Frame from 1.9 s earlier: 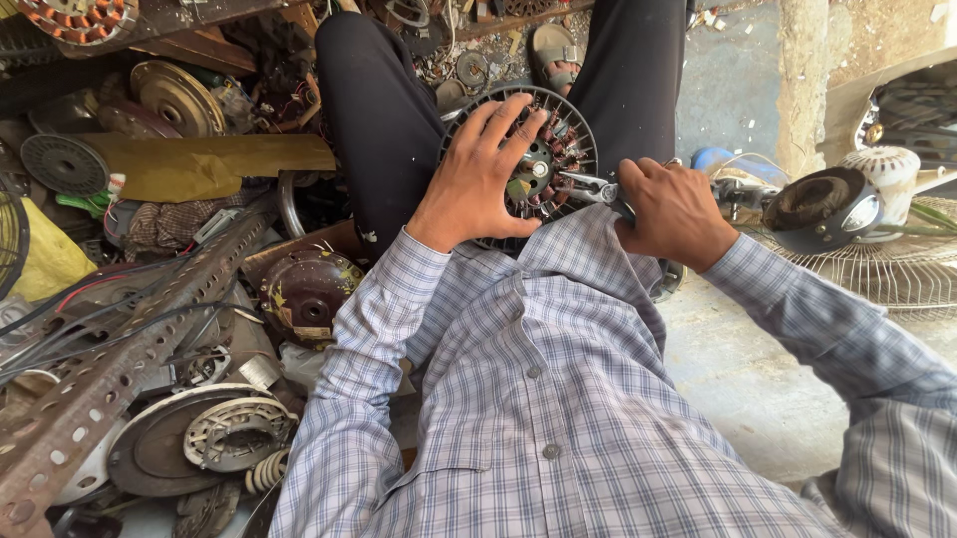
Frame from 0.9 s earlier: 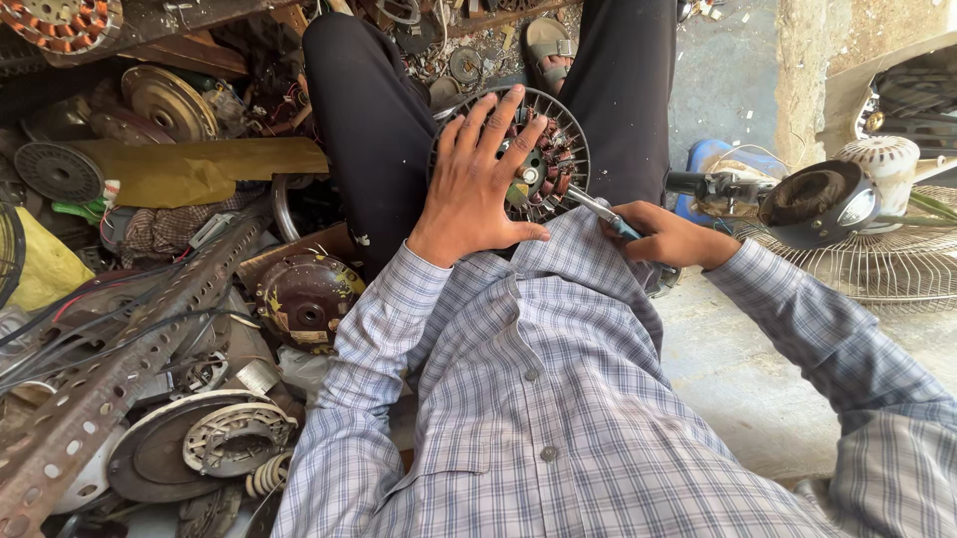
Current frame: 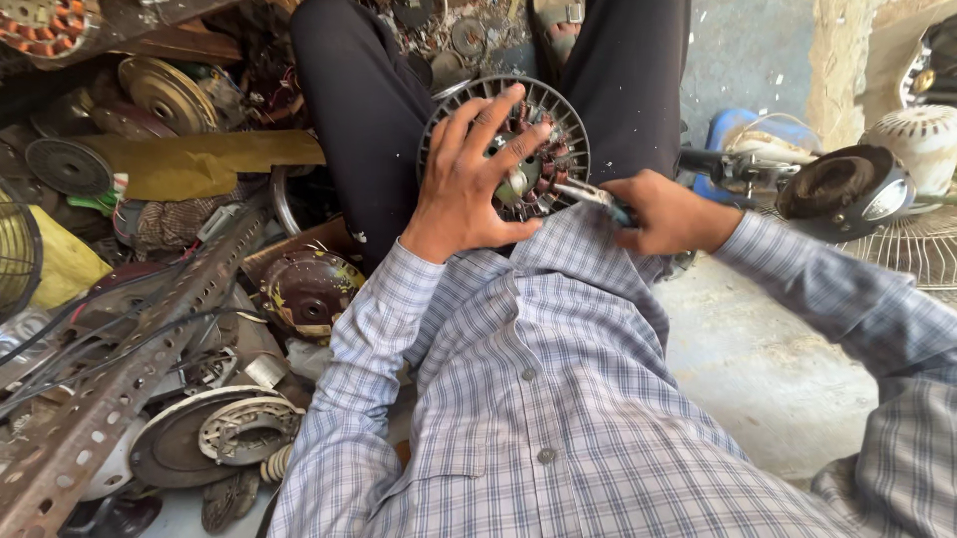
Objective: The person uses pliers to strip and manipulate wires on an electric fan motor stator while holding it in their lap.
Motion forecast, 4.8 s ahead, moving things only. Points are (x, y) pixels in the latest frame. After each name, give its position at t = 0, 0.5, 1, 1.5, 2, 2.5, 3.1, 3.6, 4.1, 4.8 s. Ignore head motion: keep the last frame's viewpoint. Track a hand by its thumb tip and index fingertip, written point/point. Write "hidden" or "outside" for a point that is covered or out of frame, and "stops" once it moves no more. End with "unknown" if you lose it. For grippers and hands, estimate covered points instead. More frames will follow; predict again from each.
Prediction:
copper-wound fan motor stator: (522, 160) (521, 161) (518, 182) (507, 171) (501, 159) (480, 179) (475, 185) (473, 191) (469, 190) (472, 198)
blue-handled long-nose pliers: (601, 200) (602, 204) (589, 166) (577, 167) stops
red and yellow handled tin snips: hidden hidden hidden hidden outside (648, 233) (644, 231) (638, 237) (638, 238) (636, 284)
left hand: (539, 223)/(548, 130) (533, 221)/(548, 136) (518, 237)/(540, 150) (527, 243)/(485, 143) (500, 213)/(455, 126) (529, 224)/(492, 112) (505, 228)/(486, 127) (484, 226)/(486, 140) (489, 229)/(481, 142) (449, 187)/(485, 135)
right hand: (624, 240)/(610, 216) (623, 239)/(607, 208) (590, 212)/(605, 162) unknown

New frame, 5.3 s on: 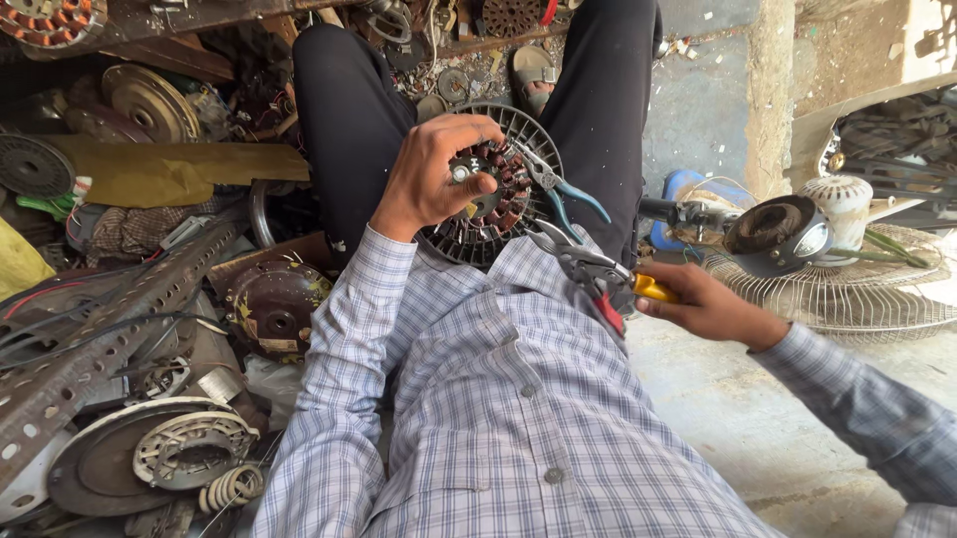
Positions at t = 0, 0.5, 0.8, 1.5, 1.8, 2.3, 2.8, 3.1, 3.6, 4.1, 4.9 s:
copper-wound fan motor stator: (481, 185) (480, 187) (482, 185) (498, 180) (500, 191) (497, 191) (512, 180) (508, 176) (510, 177) (519, 183) (511, 182)
blue-handled long-nose pliers: (553, 182) (553, 182) (553, 182) (553, 182) (553, 182) (553, 182) (553, 182) (553, 182) (553, 182) (553, 182) (582, 183)
red and yellow handled tin snips: (601, 275) (590, 264) (600, 253) (593, 247) (594, 256) (588, 255) (602, 252) (587, 253) (622, 245) outside hidden
left hand: (488, 188)/(494, 147) (491, 192)/(493, 152) (478, 194)/(496, 145) (520, 215)/(510, 158) (530, 222)/(515, 154) (526, 219)/(512, 157) (554, 201)/(525, 135) (538, 173)/(522, 141) (537, 186)/(529, 148) (551, 201)/(509, 142) (546, 237)/(551, 200)
right hand: (637, 308)/(630, 290) (623, 293)/(614, 269) (624, 278)/(627, 247) (605, 276)/(613, 254) (605, 285)/(613, 260) (602, 287)/(595, 270) (620, 289)/(614, 275) (590, 296)/(607, 277) (616, 270)/(618, 258) outside (592, 194)/(600, 155)

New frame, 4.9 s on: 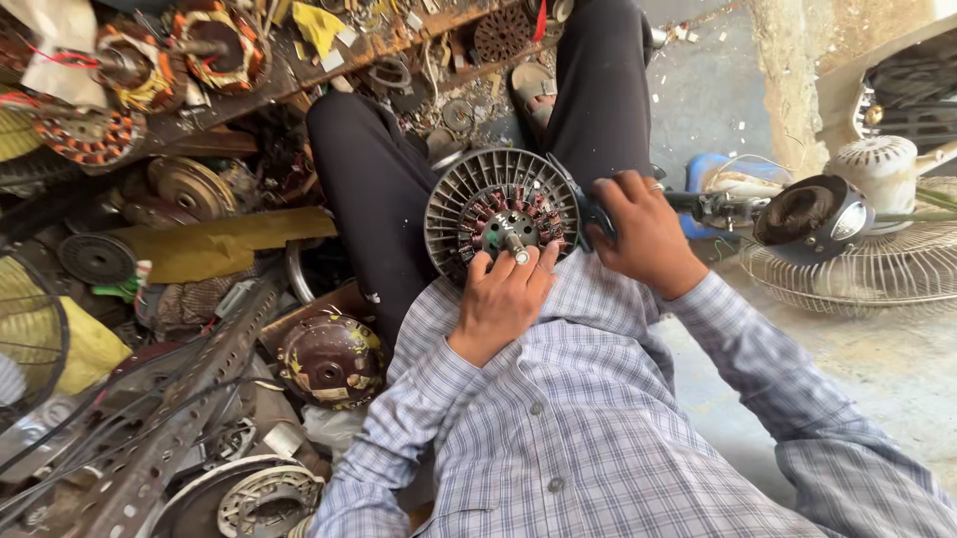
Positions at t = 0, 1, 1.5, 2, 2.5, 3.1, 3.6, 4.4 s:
copper-wound fan motor stator: (510, 229) (492, 232) (500, 239) (493, 239) (498, 232) (498, 235) (491, 223) (503, 222)
blue-handled long-nose pliers: (586, 206) (622, 233) (603, 264) (591, 249) (594, 222) (590, 77) (544, 35) outside
left hand: (554, 276)/(553, 240) (525, 288)/(503, 272) (537, 286)/(505, 196) (532, 284)/(497, 197) (537, 271)/(492, 191) (563, 276)/(548, 257) (371, 235)/(430, 269) (458, 163)/(457, 145)
right hand: (594, 225)/(595, 187) (658, 291)/(604, 261) (629, 300)/(608, 285) (615, 297)/(580, 248) (604, 241)/(594, 216) (588, 123)/(583, 68) unknown

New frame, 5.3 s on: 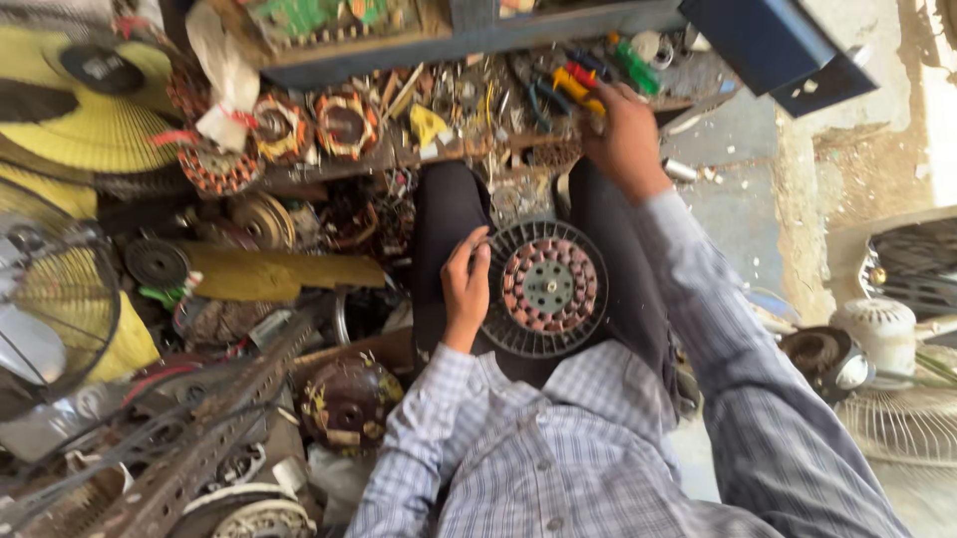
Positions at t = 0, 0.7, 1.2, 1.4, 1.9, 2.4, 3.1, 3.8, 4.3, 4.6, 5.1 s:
copper-wound fan motor stator: (549, 285) (549, 285) (521, 298) (523, 296) (524, 289) (524, 288) (526, 285) (520, 285) (516, 274) stops
round black ribbed fan housing: (541, 290) (537, 293) (516, 279) stops
blue-handled long-nose pliers: (535, 90) (528, 73) (619, 321) (598, 363) (593, 358) (582, 355) (581, 345) (592, 344) (569, 347) (577, 346) (586, 329)
left hand: (483, 245)/(484, 231) (484, 265)/(478, 241) (521, 266)/(521, 246) (527, 260)/(530, 246) (522, 252)/(527, 243) (521, 254)/(524, 245) (519, 250)/(523, 241) (513, 254)/(514, 235) (505, 239)/(509, 221) (502, 239)/(505, 219) (496, 243)/(489, 221)
right hand: (580, 125)/(587, 97) (539, 94)/(552, 89) (637, 352)/(612, 330) (625, 398)/(596, 377) (617, 381)/(592, 375) (589, 374)/(582, 381) (586, 370)/(574, 367) (595, 384)/(593, 352) (611, 405)/(580, 381) (603, 396)/(565, 364) (593, 357)/(605, 329)

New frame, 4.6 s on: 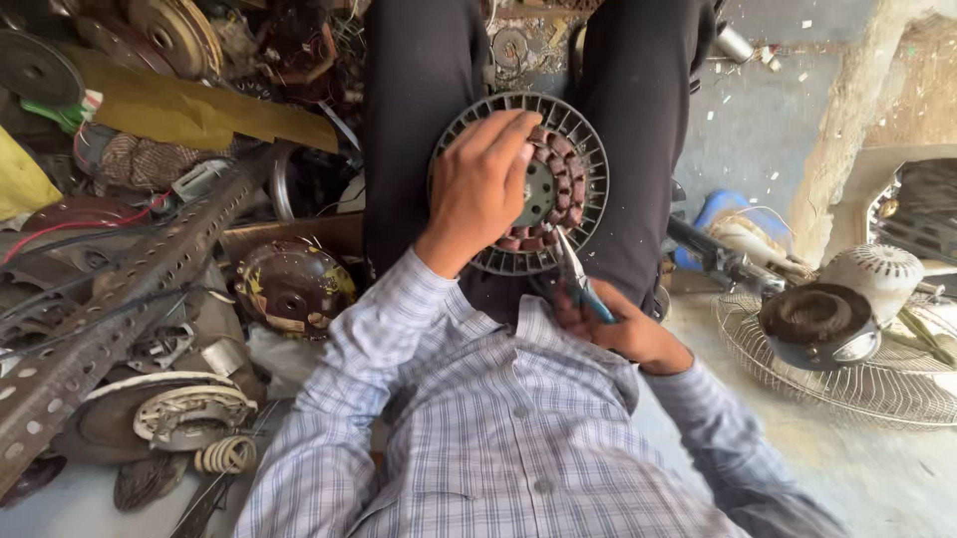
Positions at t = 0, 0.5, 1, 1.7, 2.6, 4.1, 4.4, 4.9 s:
copper-wound fan motor stator: (529, 190) (523, 182) (516, 179) (524, 193) (517, 202) (524, 200) (527, 207) (528, 213)
blue-handled long-nose pliers: (577, 279) (591, 262) (570, 275) (582, 261) (591, 260) (593, 230) (592, 273) (617, 274)
left hand: (526, 139)/(535, 110) (514, 141)/(512, 108) (495, 134)/(498, 106) (504, 160)/(503, 123) (503, 166)/(503, 133) (511, 165)/(509, 134) (521, 172)/(523, 142) (521, 171)/(524, 143)
right hand: (595, 341)/(559, 297) (593, 295)/(616, 268) (592, 355)/(568, 316) (588, 319)/(583, 296) (611, 314)/(595, 287) (617, 257)/(616, 241) (627, 327)/(598, 307) (653, 321)/(604, 291)

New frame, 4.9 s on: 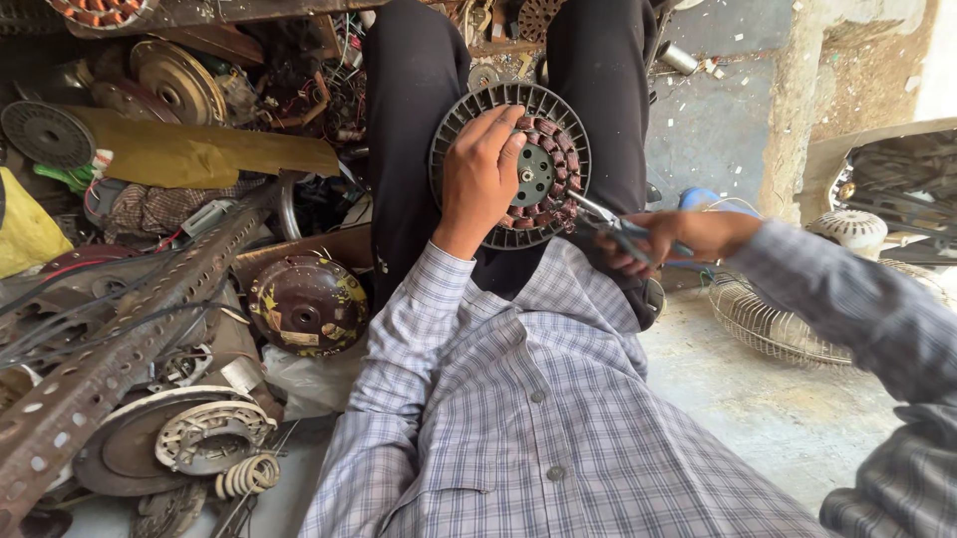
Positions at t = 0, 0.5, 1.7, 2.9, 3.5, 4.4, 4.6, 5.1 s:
copper-wound fan motor stator: (529, 175) (529, 172) (523, 164) (532, 156) stops
blue-handled long-nose pliers: (616, 227) (592, 213) (594, 220) hidden (646, 97) (604, 204) (600, 213) (592, 225)
left hand: (519, 131)/(519, 108) (522, 129)/(519, 106) (517, 121)/(512, 98) (568, 178)/(551, 113) (545, 149)/(544, 105) (535, 149)/(536, 116) stops
right hand: (656, 262)/(607, 246) (610, 242)/(604, 222) (612, 225)/(618, 201) outside (649, 144)/(665, 83) (625, 233)/(631, 195) (614, 247)/(626, 216) (614, 262)/(603, 216)

